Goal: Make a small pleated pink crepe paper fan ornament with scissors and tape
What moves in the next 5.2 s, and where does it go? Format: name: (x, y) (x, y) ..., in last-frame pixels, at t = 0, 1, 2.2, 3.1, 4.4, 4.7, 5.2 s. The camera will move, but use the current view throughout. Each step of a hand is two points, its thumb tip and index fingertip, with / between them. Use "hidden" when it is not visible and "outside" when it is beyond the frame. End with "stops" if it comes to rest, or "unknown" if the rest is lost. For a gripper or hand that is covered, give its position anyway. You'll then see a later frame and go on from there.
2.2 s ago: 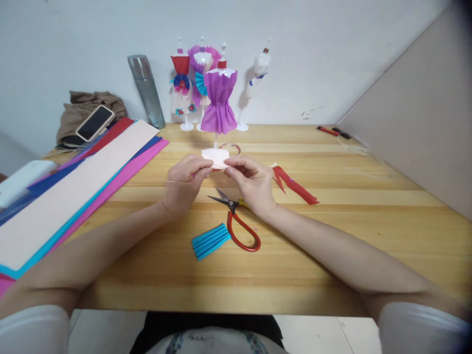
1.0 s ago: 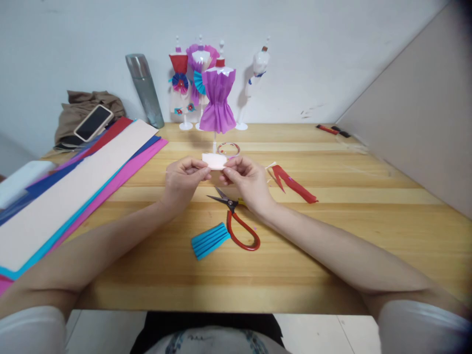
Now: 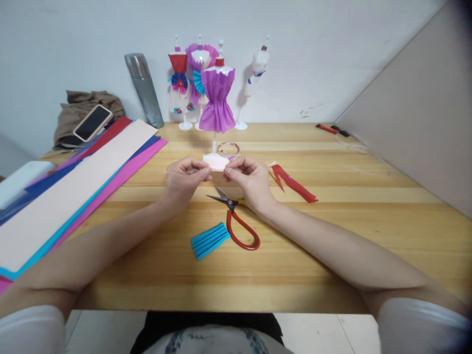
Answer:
right hand: (224, 170)/(228, 171) (223, 169)/(225, 167) (224, 169)/(222, 168) (223, 170)/(225, 169) (224, 170)/(220, 165) (223, 170)/(220, 166) (223, 171)/(221, 170)

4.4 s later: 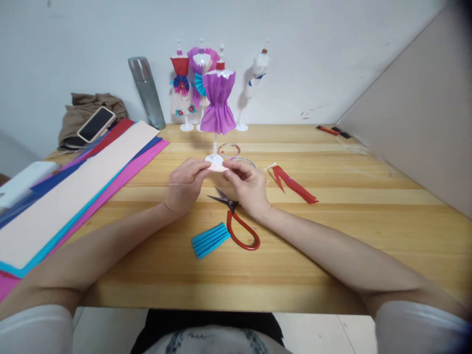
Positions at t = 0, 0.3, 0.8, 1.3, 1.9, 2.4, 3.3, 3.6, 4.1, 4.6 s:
small pale pink crepe paper piece: (217, 167) (217, 168) (217, 170) (216, 171) (213, 173) (213, 176) (215, 176) (215, 175) stops
left hand: (208, 168)/(212, 168) (208, 168)/(212, 169) (208, 169)/(211, 173) (207, 169)/(209, 173) (220, 177)/(213, 168) (221, 179)/(212, 179) (219, 180)/(213, 181) (220, 179)/(213, 180) (212, 169)/(212, 171) (214, 172)/(215, 173)
right hand: (225, 171)/(221, 166) (224, 171)/(221, 167) (224, 172)/(222, 171) (224, 172)/(222, 173) (224, 174)/(221, 173) (223, 173)/(220, 174) (216, 178)/(216, 177) (217, 178)/(217, 178) (223, 172)/(222, 165) (225, 168)/(223, 177)

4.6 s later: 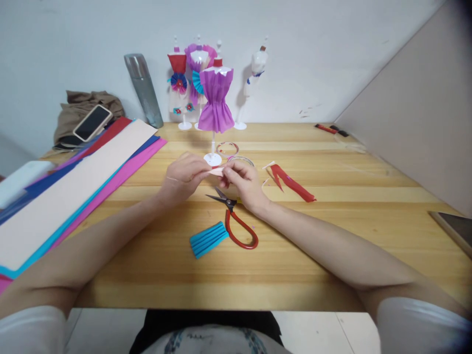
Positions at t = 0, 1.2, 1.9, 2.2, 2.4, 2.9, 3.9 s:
left hand: (212, 171)/(212, 172) (218, 180)/(215, 175) (217, 179)/(214, 181) (215, 177)/(213, 181) (216, 177)/(214, 179) (221, 181)/(216, 174) (216, 175)/(211, 173)
right hand: (222, 167)/(221, 176) (217, 178)/(219, 180) stops

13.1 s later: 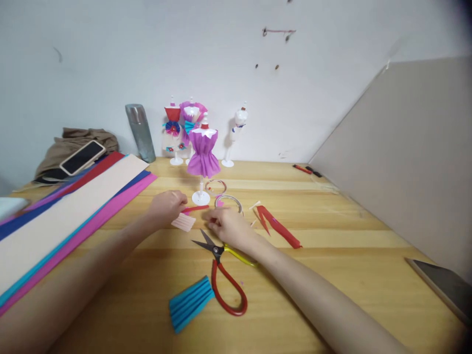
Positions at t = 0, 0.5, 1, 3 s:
left hand: (182, 205)/(183, 209) (182, 205)/(185, 209) (178, 231)/(191, 220) (195, 225)/(185, 225)

